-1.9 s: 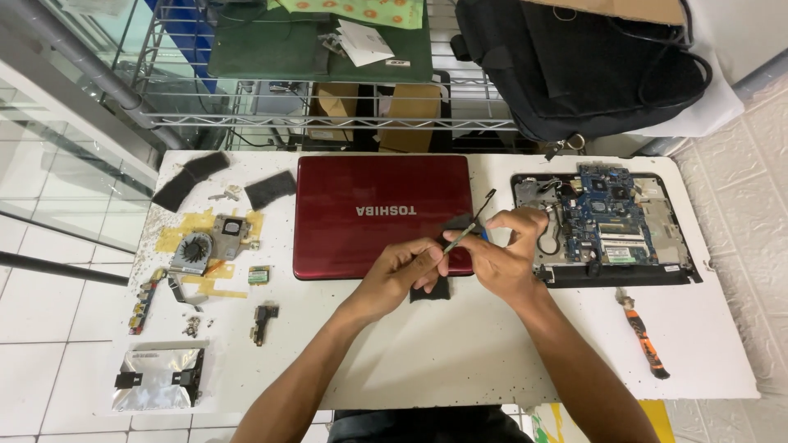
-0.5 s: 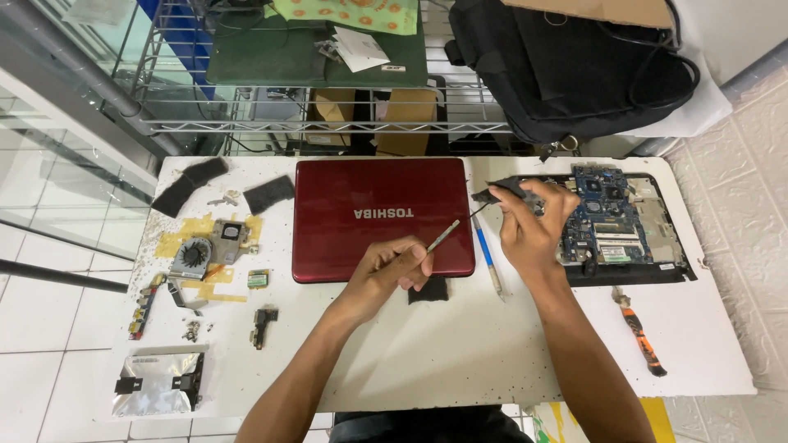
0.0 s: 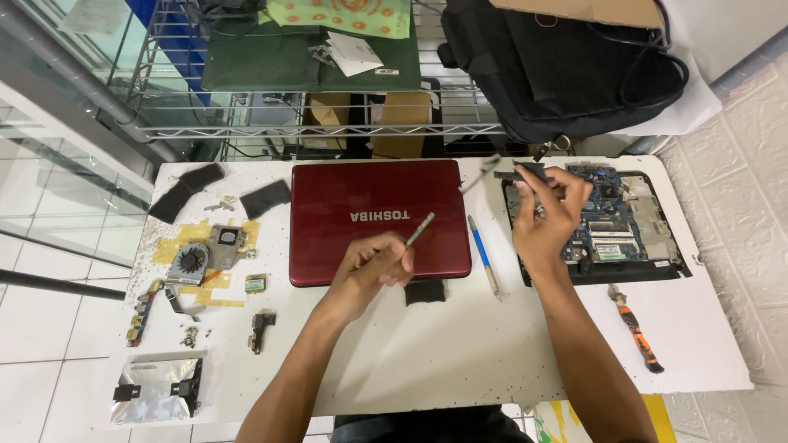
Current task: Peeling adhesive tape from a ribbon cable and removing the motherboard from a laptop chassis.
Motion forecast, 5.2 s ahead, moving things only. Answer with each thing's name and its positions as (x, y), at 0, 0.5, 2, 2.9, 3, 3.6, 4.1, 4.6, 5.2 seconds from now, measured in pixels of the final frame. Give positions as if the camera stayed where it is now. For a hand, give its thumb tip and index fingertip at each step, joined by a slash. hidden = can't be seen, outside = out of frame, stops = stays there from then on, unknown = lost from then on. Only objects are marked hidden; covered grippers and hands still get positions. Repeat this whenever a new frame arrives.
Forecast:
thin circuit strip with black cable: (421, 229) (446, 235) (422, 219) (430, 259) (435, 277) (419, 308) (420, 345) (414, 315) (372, 205)
black foam pad: (531, 175) (469, 232) (479, 231) (480, 244) (480, 246) (483, 274) (486, 302) (494, 273) (517, 212)
left hand: (403, 246)/(411, 270) (422, 250)/(435, 266) (410, 229)/(412, 223) (416, 257)/(423, 262) (421, 273)/(426, 281) (401, 302)/(407, 313) (404, 335)/(412, 340) (394, 312)/(400, 318) (357, 218)/(366, 216)
right hand: (524, 175)/(517, 169) (469, 214)/(458, 204) (480, 225)/(473, 217) (450, 253)/(452, 258) (450, 265)/(455, 270) (453, 296)/(455, 302) (464, 326)/(464, 335) (470, 294)/(465, 301) (527, 175)/(499, 184)

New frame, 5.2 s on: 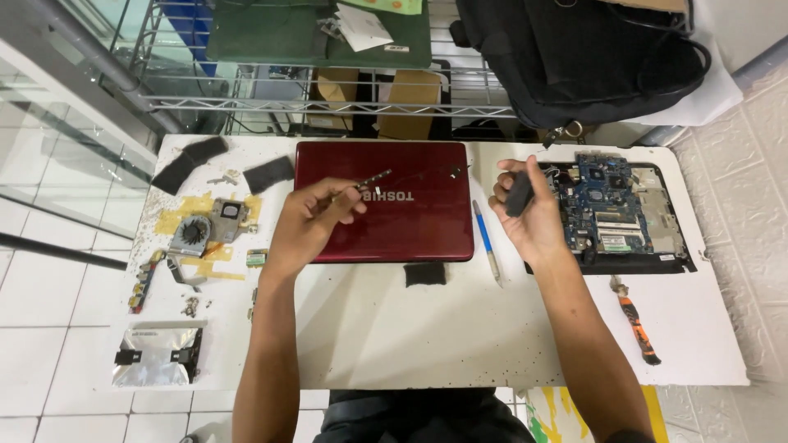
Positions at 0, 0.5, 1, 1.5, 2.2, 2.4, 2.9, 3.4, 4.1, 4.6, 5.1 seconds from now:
thin circuit strip with black cable: (372, 181) (254, 230) (138, 303) (135, 199) (146, 186) (181, 192) (175, 163) (195, 182) (270, 188) stops
black foam pad: (518, 193) (496, 211) (471, 231) (448, 240) (447, 249) (445, 256) (443, 255) (444, 256) (446, 253) (460, 225) (399, 255)
left hand: (355, 193)/(365, 192) (245, 243)/(235, 232) (117, 323)/(124, 313) (124, 224)/(123, 218) (140, 201)/(132, 200) (166, 206)/(167, 201) (174, 160)/(150, 161) (193, 143)/(196, 172) (275, 180)/(265, 192) (272, 169)/(257, 161) (362, 176)/(352, 158)
right hand: (530, 156)/(501, 165) (499, 172)/(476, 185) (462, 195)/(450, 208) (455, 203)/(424, 219) (442, 212)/(420, 224) (434, 221)/(416, 231) (429, 222)/(411, 230) (427, 223)/(411, 231) (429, 222)/(415, 229) (476, 199)/(450, 204) (422, 260)/(412, 257)

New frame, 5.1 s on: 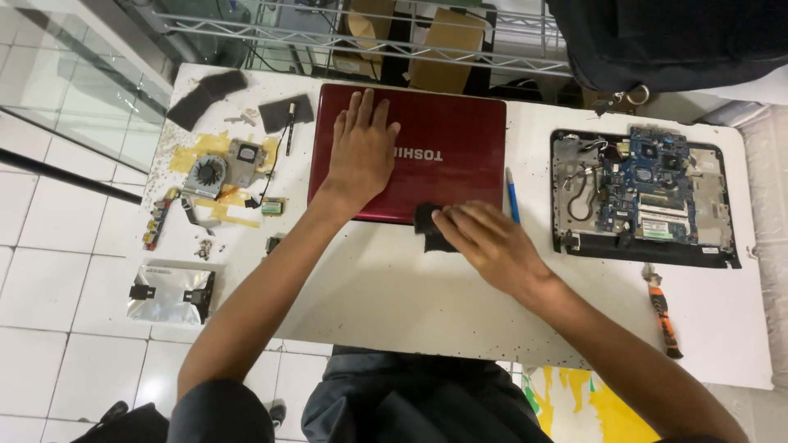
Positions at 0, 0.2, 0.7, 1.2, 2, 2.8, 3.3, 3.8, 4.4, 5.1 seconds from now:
black foam pad: (427, 218) (443, 211) (482, 126) (491, 99) (407, 124) (303, 175) (347, 113) (510, 213) (701, 287) (711, 303)
left hand: (394, 127)/(385, 105) (390, 118)/(385, 91) (389, 119)/(385, 91) (387, 121)/(384, 93) (286, 86)/(315, 69) (228, 84)/(252, 59) (299, 70)/(314, 101) (497, 221)/(502, 191) (591, 210)/(587, 210) (602, 180)/(595, 176)
right hand: (452, 225)/(440, 221) (462, 227)/(451, 217) (506, 132)/(492, 123) (508, 112)/(493, 104) (428, 131)/(421, 122) (316, 174)/(315, 173) (369, 113)/(349, 101) (515, 230)/(512, 228) (695, 293)/(697, 289) (707, 302)/(719, 296)

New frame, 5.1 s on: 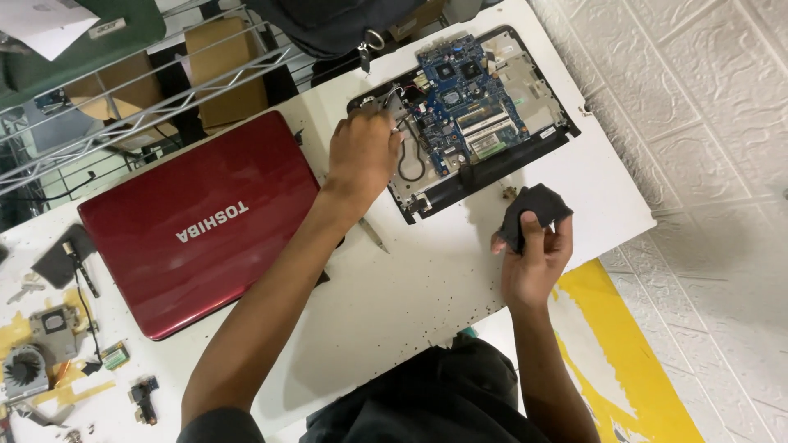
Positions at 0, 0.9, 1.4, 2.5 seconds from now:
black foam pad: (532, 214) (535, 212) (539, 213) (421, 227)
blue laptop motherboard: (462, 102) (471, 101) (472, 100) (346, 176)
left hand: (397, 137)/(391, 135) (455, 157)/(444, 92) (464, 162)/(444, 88) (250, 212)/(215, 183)
right hand: (528, 215)/(536, 203) (529, 213)/(537, 197) (534, 211)/(538, 195) (393, 215)/(409, 203)

